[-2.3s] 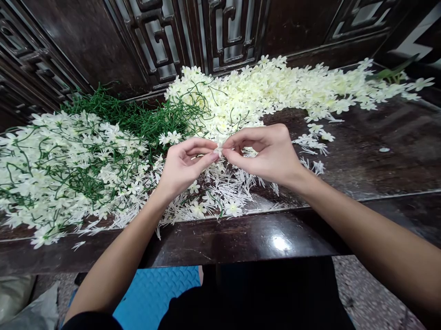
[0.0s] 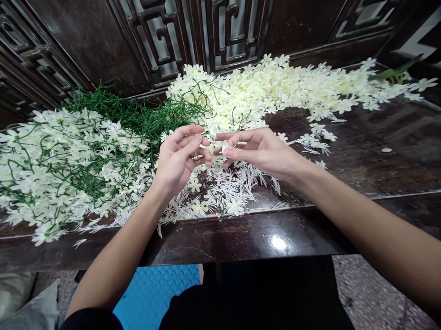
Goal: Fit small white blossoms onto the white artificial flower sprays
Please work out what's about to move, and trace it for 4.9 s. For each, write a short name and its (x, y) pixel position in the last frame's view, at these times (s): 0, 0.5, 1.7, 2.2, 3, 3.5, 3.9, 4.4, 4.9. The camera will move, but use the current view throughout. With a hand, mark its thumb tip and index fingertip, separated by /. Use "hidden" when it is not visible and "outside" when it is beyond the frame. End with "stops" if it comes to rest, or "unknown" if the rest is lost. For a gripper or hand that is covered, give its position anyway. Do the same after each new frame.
thin green branched stem: (209, 139) (194, 143) (217, 149) (218, 152) (218, 152) (219, 154) (220, 154) (220, 155) (195, 129)
left hand: (205, 137)/(203, 132) (210, 144)/(204, 132) (216, 148)/(220, 155) (216, 151)/(219, 160) (217, 152)/(219, 164) (218, 156)/(225, 162) (216, 154)/(221, 158) (216, 154)/(218, 160) (194, 130)/(196, 132)
right hand: (223, 156)/(225, 155) (222, 152)/(225, 150) (220, 154)/(221, 153) (218, 156)/(219, 159) (223, 158)/(220, 164) (228, 157)/(222, 162) (218, 160)/(223, 163) (217, 162)/(225, 165) (238, 121)/(236, 129)

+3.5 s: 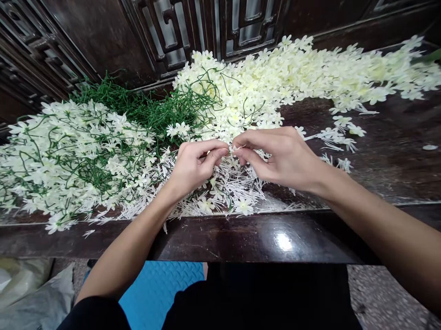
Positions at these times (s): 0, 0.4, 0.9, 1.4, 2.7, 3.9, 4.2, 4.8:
thin green branched stem: (228, 148) (229, 149) (229, 150) (203, 121) (216, 134) (222, 145) (219, 138) (218, 143)
left hand: (227, 151)/(235, 158) (224, 148)/(230, 153) (225, 149)/(227, 156) (201, 122)/(204, 124) (225, 144)/(226, 136) (225, 148)/(228, 142) (223, 143)/(222, 138) (230, 151)/(225, 141)
right hand: (238, 153)/(232, 158) (228, 155)/(233, 159) (226, 157)/(235, 161) (253, 110)/(250, 120) (226, 159)/(218, 146) (231, 147)/(230, 140) (237, 175)/(233, 175) (236, 149)/(228, 151)

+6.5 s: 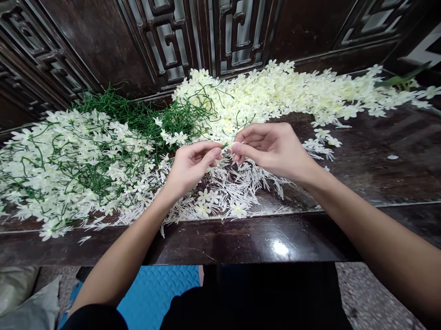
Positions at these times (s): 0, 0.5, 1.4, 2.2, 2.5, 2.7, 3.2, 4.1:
thin green branched stem: (223, 147) (223, 150) (224, 154) (224, 157) (223, 158) (224, 160) (197, 132) (191, 147)
small white blossom: (232, 149) (234, 147) (229, 153) (227, 155) (226, 160) (228, 163) (201, 128) (178, 144)
left hand: (222, 151)/(226, 148) (225, 152)/(227, 155) (224, 153)/(226, 160) (222, 156)/(229, 163) (219, 157)/(231, 163) (219, 157)/(230, 166) (198, 131)/(204, 138) (214, 140)/(210, 142)
right hand: (230, 152)/(233, 151) (232, 152)/(233, 150) (229, 155)/(226, 160) (229, 160)/(227, 166) (222, 166)/(225, 169) (224, 168)/(227, 172) (222, 181)/(226, 176) (226, 169)/(218, 168)

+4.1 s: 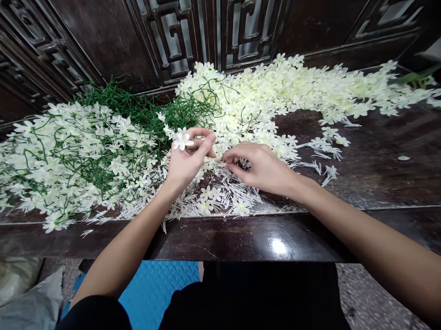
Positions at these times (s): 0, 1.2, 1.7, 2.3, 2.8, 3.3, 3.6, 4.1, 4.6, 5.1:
thin green branched stem: (195, 143) (201, 148) (203, 147) (192, 146) (193, 146) (194, 146) (195, 148) (198, 150) (183, 146) (198, 131)
small white blossom: (182, 139) (190, 154) (191, 151) (183, 136) (184, 135) (185, 135) (186, 137) (187, 144) (176, 138) (192, 123)
small white blossom: (208, 193) (206, 194) (219, 171) (229, 143) (226, 148) (228, 149) (229, 149) (228, 148) (235, 150) (233, 151)
left hand: (219, 136)/(214, 137) (217, 135)/(218, 143) (223, 143)/(220, 142) (227, 149)/(225, 146) (225, 149)/(224, 146) (230, 156)/(228, 147) (231, 157)/(229, 150) (232, 158)/(225, 146) (214, 128)/(214, 133) (216, 133)/(214, 132)
right hand: (230, 166)/(221, 165) (213, 194)/(204, 198) (225, 170)/(220, 170) (233, 149)/(234, 143) (230, 155)/(230, 151) (233, 156)/(229, 156) (231, 155)/(229, 151) (227, 159)/(224, 153) (230, 153)/(233, 156) (231, 155)/(231, 155)

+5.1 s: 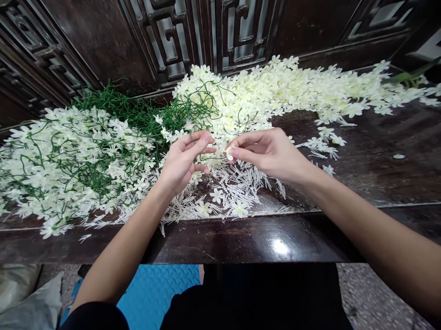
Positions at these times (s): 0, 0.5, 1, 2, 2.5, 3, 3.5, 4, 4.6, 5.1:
thin green branched stem: (195, 134) (207, 139) (220, 143) (227, 153) (227, 155) stops
small white blossom: (229, 153) (230, 149) (238, 144) (234, 153) (233, 156) (231, 157) stops
left hand: (213, 135)/(211, 134) (226, 157)/(229, 129) (218, 150)/(224, 150) (226, 157)/(232, 159) (225, 158)/(229, 162) (224, 160)/(229, 165) (222, 163)/(228, 167) (221, 161)/(227, 164) stops
right hand: (227, 157)/(228, 157) (227, 152)/(228, 153) (235, 145)/(239, 145) (238, 154)/(234, 159) (239, 155)/(233, 162) (238, 156)/(230, 164) (236, 161)/(227, 167) (235, 159)/(228, 165) (235, 162)/(228, 164) (234, 162)/(227, 164)

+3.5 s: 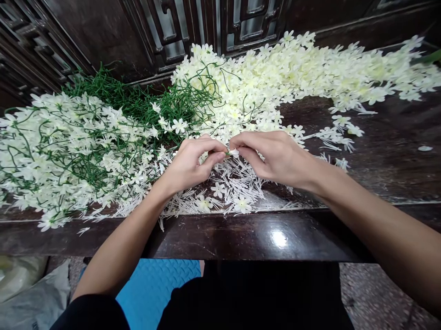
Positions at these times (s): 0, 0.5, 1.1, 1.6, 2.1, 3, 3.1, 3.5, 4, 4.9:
thin green branched stem: (228, 152) (227, 150) (229, 150) (228, 150) (229, 150) (227, 145) (227, 146) (218, 133) hidden hidden
thin green branched stem: hidden hidden hidden hidden hidden (245, 107) (245, 107) (245, 107) (245, 107) (271, 79)
left hand: (225, 155)/(230, 160) (223, 153)/(229, 157) (224, 151)/(230, 156) (221, 151)/(229, 155) (217, 151)/(228, 155) (225, 150)/(229, 151) (225, 150)/(229, 151) (214, 138)/(222, 135) (158, 114)/(158, 82) (187, 131)/(199, 105)
right hand: (239, 152)/(229, 159) (239, 151)/(231, 158) (239, 154)/(231, 156) (237, 154)/(229, 157) (233, 157)/(227, 158) (232, 154)/(230, 145) (232, 152)/(232, 150) (256, 118)/(256, 118) (255, 128)/(242, 119) (266, 103)/(271, 88)

